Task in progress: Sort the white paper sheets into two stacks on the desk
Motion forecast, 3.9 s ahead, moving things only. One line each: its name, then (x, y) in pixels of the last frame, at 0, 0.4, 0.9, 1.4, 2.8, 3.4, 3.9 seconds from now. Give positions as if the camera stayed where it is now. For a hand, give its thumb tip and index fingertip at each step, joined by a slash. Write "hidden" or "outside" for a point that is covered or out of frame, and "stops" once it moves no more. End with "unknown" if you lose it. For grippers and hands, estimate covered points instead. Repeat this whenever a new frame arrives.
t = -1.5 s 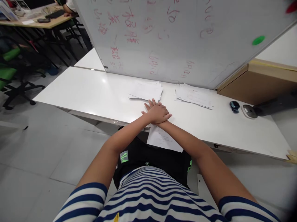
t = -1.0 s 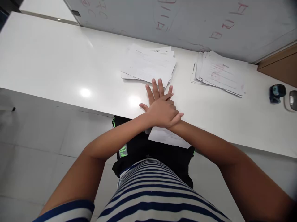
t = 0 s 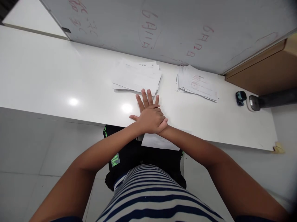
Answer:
white printed paper set: (160, 139) (160, 139) (160, 139) (160, 139) (166, 140) (154, 151) (175, 156)
left hand: (167, 120)/(163, 124) (167, 120)/(162, 123) (168, 120)/(162, 123) (138, 139)/(140, 142) (151, 134)/(151, 139) (150, 146)/(148, 152) (185, 163)/(177, 165)
right hand: (132, 115)/(134, 95) (131, 117)/(136, 95) (134, 115)/(136, 95) (131, 116)/(135, 96) (130, 116)/(136, 97) (163, 116)/(160, 102) (190, 164)/(183, 152)

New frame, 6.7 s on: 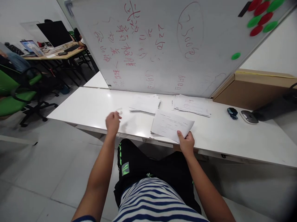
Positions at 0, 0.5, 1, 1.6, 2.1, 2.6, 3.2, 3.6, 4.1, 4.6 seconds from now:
white printed paper set: (171, 126) (171, 126) (171, 126) (179, 124) (175, 130) (181, 132) (187, 114) (190, 106) stops
left hand: (119, 116)/(120, 117) (122, 112)/(121, 116) (142, 129)/(142, 136) (151, 127)/(149, 134) (158, 126)/(157, 128) (161, 126)/(158, 133) (158, 129)/(159, 124) stops
right hand: (179, 132)/(181, 133) (179, 131)/(181, 132) (179, 131)/(181, 131) (187, 128)/(188, 126) (186, 134)/(186, 128) (192, 138)/(189, 133) unknown

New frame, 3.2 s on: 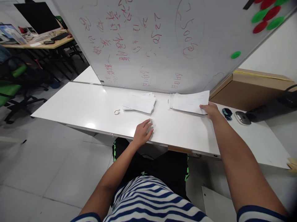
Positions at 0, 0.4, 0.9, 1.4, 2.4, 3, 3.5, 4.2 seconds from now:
white printed paper set: (183, 115) (187, 106) stops
small beige stapler: (150, 126) (149, 128) (147, 129) (147, 130) hidden (141, 134) stops
white printed paper set: hidden (138, 102) (136, 103) (134, 105) (122, 127) (125, 133) (125, 132) (119, 121)
white paper sheet: hidden hidden hidden hidden (135, 105) (137, 103) (136, 104) (124, 112)
left hand: (152, 130)/(153, 124) (151, 130)/(153, 125) (151, 132)/(152, 125) (151, 132)/(152, 125) (124, 124)/(125, 120) (128, 136)/(129, 135) (127, 136)/(126, 134) (123, 118)/(128, 115)

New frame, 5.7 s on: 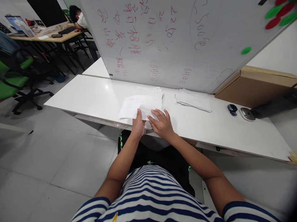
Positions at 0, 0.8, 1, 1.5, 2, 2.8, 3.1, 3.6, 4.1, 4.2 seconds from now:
white printed paper set: (138, 109) (137, 116) (135, 115) (134, 115) (136, 115) (137, 112) (157, 112) (195, 112) (199, 117) (188, 122)
white paper sheet: hidden (147, 96) (147, 96) (146, 96) (145, 91) (138, 105) hidden hidden hidden hidden
left hand: (139, 109)/(141, 104) (136, 112)/(139, 108) (131, 114)/(133, 110) (129, 115)/(131, 111) (133, 114)/(134, 111) (135, 112)/(142, 105) unknown
right hand: (151, 122)/(147, 117) (152, 118)/(150, 112) (153, 106)/(153, 101) (156, 104)/(155, 105) (156, 98)/(156, 99) (154, 121)/(150, 119) (159, 123)/(159, 116) (203, 118)/(202, 117) (199, 122)/(200, 120) (194, 124)/(194, 124)

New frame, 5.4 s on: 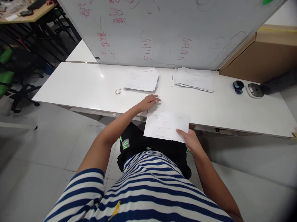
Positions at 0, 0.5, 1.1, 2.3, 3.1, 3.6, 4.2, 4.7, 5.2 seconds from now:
white printed paper set: (167, 125) (166, 120) (167, 117) (167, 122) (167, 122) (167, 122) (168, 122) stops
left hand: (158, 101)/(161, 101) (159, 98)/(160, 96) (163, 98)/(163, 98) (163, 99)/(163, 99) (163, 100)/(163, 98) stops
right hand: (177, 129)/(176, 128) (175, 123)/(176, 121) (176, 120)/(177, 118) (176, 127)/(177, 124) stops

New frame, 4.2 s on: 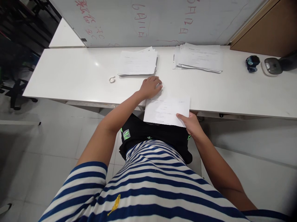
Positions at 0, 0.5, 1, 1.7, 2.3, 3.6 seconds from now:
white printed paper set: (168, 110) (168, 110) (170, 109) (169, 109) (166, 109) (212, 66)
left hand: (161, 86)/(161, 84) (161, 87)/(161, 84) (162, 88)/(163, 83) (163, 88)/(163, 82) (164, 85)/(163, 77) (163, 83)/(163, 80)
right hand: (176, 114)/(177, 111) (176, 114)/(177, 112) (178, 115)/(178, 114) (177, 114)/(177, 115) (175, 114)/(176, 113) (221, 73)/(226, 69)

